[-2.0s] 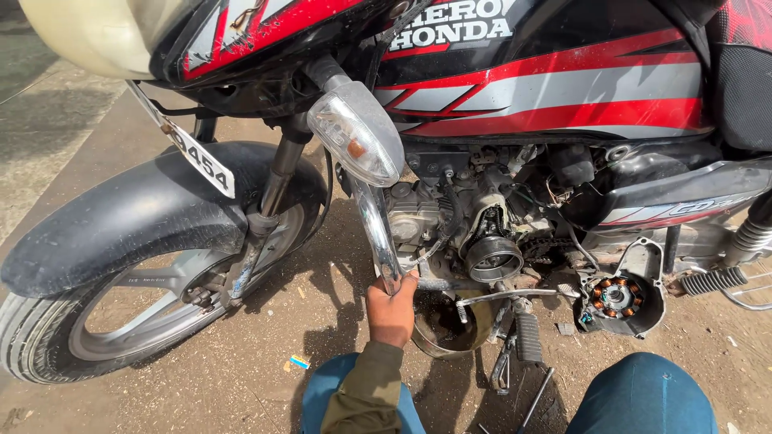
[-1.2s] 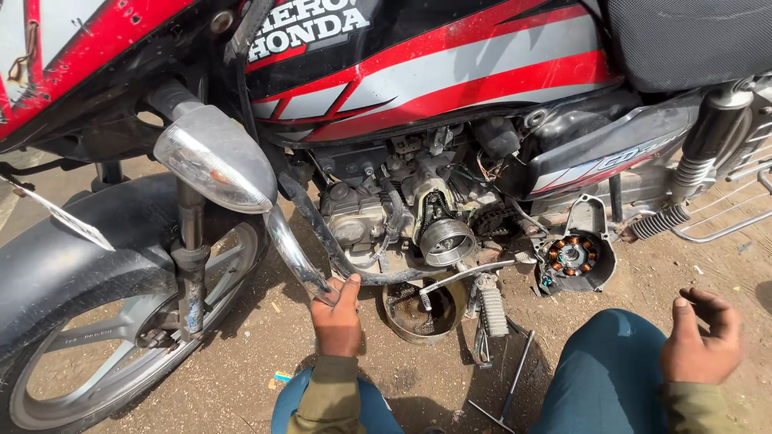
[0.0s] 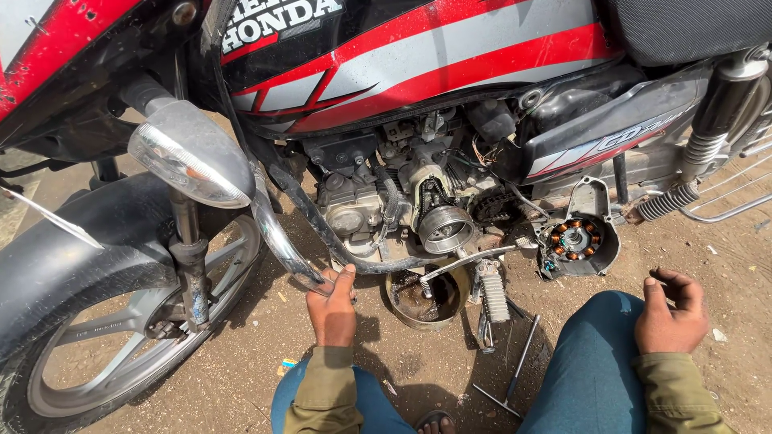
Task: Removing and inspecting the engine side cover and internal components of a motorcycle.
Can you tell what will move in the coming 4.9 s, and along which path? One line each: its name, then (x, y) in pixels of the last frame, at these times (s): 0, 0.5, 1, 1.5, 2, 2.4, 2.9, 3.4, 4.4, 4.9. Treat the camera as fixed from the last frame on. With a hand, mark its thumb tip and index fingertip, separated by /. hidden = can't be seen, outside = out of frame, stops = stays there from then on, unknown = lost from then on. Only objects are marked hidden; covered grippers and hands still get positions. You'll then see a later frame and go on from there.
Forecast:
right hand: (652, 281)/(659, 279) (653, 281)/(659, 280) (651, 277)/(656, 277) (644, 275)/(649, 274) (470, 205)/(479, 198) (500, 216)/(494, 195) (485, 219)/(471, 195) (480, 209)/(474, 188) (446, 204)/(452, 193) (455, 204)/(459, 197)

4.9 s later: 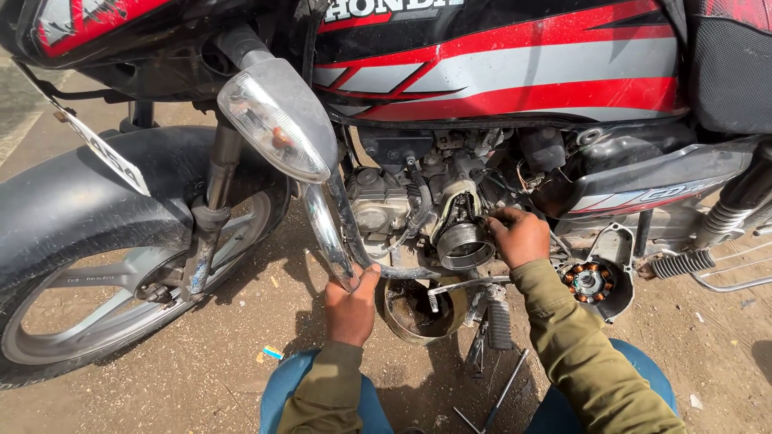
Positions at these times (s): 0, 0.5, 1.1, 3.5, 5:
left hand: (372, 267)/(370, 290) (374, 265)/(372, 291) (379, 269)/(371, 294) (324, 267)/(316, 281) (376, 238)/(365, 262)
right hand: (490, 221)/(494, 214) (502, 207)/(501, 201) (511, 221)/(514, 208) (700, 326)/(671, 317) (708, 290)/(684, 283)

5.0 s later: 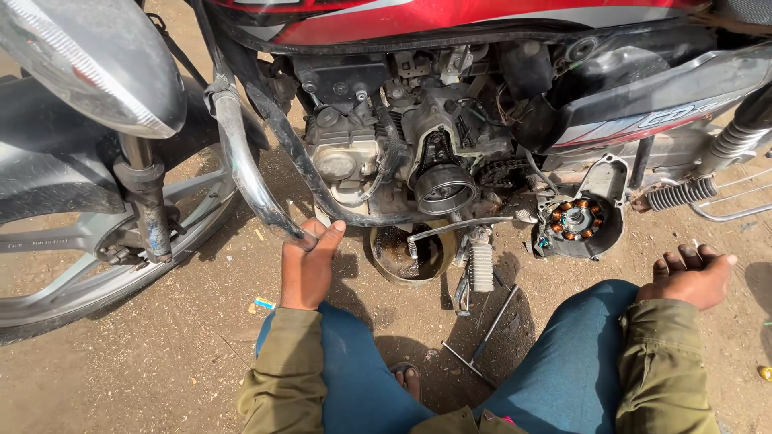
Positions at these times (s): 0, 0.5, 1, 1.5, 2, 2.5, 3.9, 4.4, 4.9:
left hand: (338, 225)/(327, 253) (340, 226)/(331, 252) (341, 225)/(333, 250) (340, 223)/(328, 248) (336, 223)/(326, 246) (337, 224)/(327, 247) (338, 234)/(328, 264) (336, 233)/(328, 263) (401, 288)/(376, 270)
right hand: (734, 261)/(706, 252) (731, 260)/(702, 251) (727, 258)/(700, 251) (720, 247)/(700, 245) (702, 236)/(700, 244) (676, 238)/(691, 243) (460, 321)/(453, 306) outside (453, 266)/(451, 243)

